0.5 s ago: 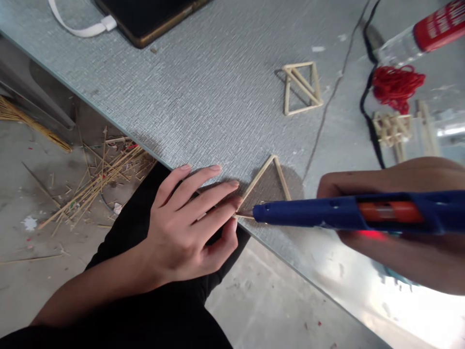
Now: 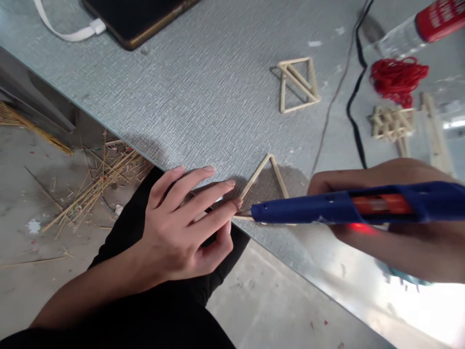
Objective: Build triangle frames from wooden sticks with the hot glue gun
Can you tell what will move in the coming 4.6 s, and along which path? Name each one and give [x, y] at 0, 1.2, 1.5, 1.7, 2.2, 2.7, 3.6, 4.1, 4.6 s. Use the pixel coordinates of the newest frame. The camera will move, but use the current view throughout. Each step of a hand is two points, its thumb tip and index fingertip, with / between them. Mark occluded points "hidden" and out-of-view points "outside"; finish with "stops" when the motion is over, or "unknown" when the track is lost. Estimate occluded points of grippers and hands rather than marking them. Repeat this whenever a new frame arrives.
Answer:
blue hot glue gun: [356, 207] [349, 205] [348, 203] [349, 202] [366, 212] [360, 213] [360, 221] [361, 217] [371, 225]
right hand: [315, 218]/[336, 230] [307, 223]/[339, 231] [305, 221]/[337, 229] [308, 220]/[339, 229] [329, 217]/[348, 230] [320, 220]/[332, 227] [323, 225]/[328, 223] [321, 220]/[332, 224] [327, 224]/[331, 218]

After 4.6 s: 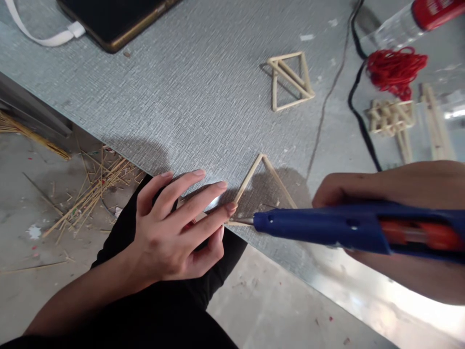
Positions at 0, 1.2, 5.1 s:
blue hot glue gun: [369, 230] [381, 291] [387, 253]
left hand: [217, 221]/[235, 212] [229, 232]/[234, 208] [231, 228]/[243, 207]
right hand: [323, 228]/[328, 222] [328, 266]/[327, 234] [368, 226]/[323, 215]

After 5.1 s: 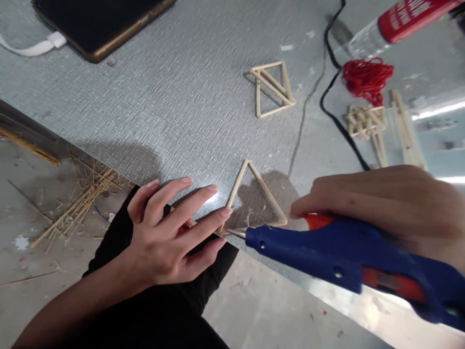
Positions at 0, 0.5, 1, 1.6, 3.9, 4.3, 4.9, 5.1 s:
blue hot glue gun: [352, 257] [342, 251] [362, 247] hidden hidden [396, 211] [389, 221] [389, 223]
wooden stick triangle frame: [251, 206] [252, 205] [250, 206] [252, 206] [253, 205] [257, 208] [265, 216] [269, 218]
left hand: [219, 235]/[228, 214] [220, 236]/[228, 214] [219, 237]/[227, 215] [221, 237]/[228, 214] [221, 238]/[229, 213] [211, 241]/[222, 208] [220, 241]/[239, 239] [222, 243]/[243, 244]
right hand: [335, 232]/[300, 221] [346, 247]/[297, 218] [355, 239]/[307, 211] unknown

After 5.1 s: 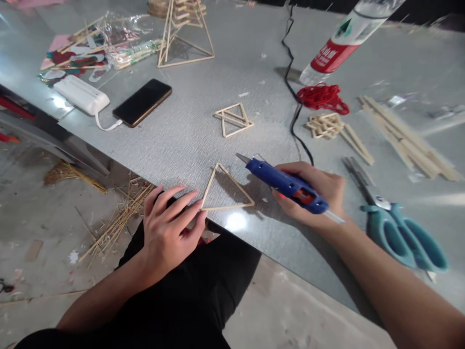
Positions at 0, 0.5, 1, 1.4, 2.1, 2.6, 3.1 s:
blue hot glue gun: [286, 184] [285, 183] [296, 147] [277, 165] stops
right hand: [270, 192]/[273, 177] [272, 190]/[274, 176] [277, 172]/[295, 145] [296, 172]/[289, 150] [230, 216]/[217, 207] stops

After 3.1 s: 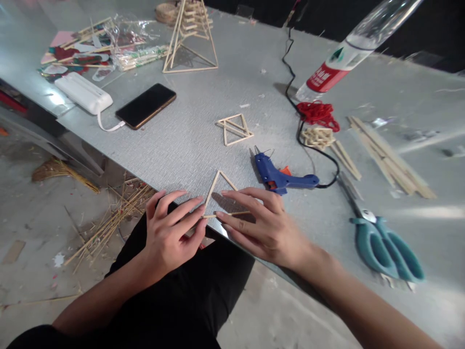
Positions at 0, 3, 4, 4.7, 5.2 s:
wooden stick triangle frame: [224, 200] [226, 187] [226, 189] [247, 148] [232, 136]
left hand: [202, 219]/[209, 210] [208, 177]/[212, 188] [208, 170]/[212, 186] [228, 147]/[228, 150] [225, 149]/[221, 156]
right hand: [230, 225]/[218, 215] [248, 207]/[229, 206] [248, 208]/[236, 200] [259, 161]/[261, 153] [263, 148]/[263, 133]

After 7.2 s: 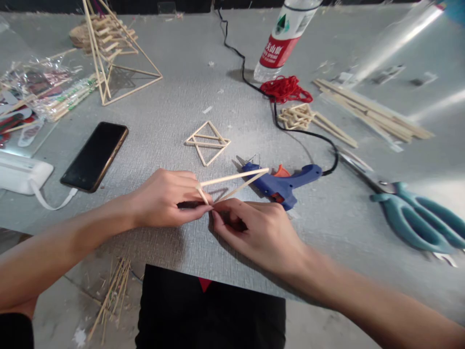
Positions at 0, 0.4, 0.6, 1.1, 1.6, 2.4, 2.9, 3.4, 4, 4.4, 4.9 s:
wooden stick triangle frame: [228, 185] [224, 185] [221, 183] [221, 183] [203, 148] [202, 158] [201, 168] [209, 170] hidden [233, 122] [187, 152]
left hand: [209, 206]/[212, 208] [211, 207]/[213, 207] [210, 206]/[211, 206] [206, 202]/[206, 203] [203, 181]/[203, 185] [208, 186]/[207, 193] [211, 176]/[215, 193] [217, 180]/[212, 207] unknown
right hand: [218, 214]/[215, 214] [219, 216]/[215, 214] [220, 216]/[216, 214] [220, 217]/[216, 217] [218, 217]/[213, 212] [229, 216]/[221, 192] [230, 210]/[225, 191] [233, 202]/[231, 196] unknown

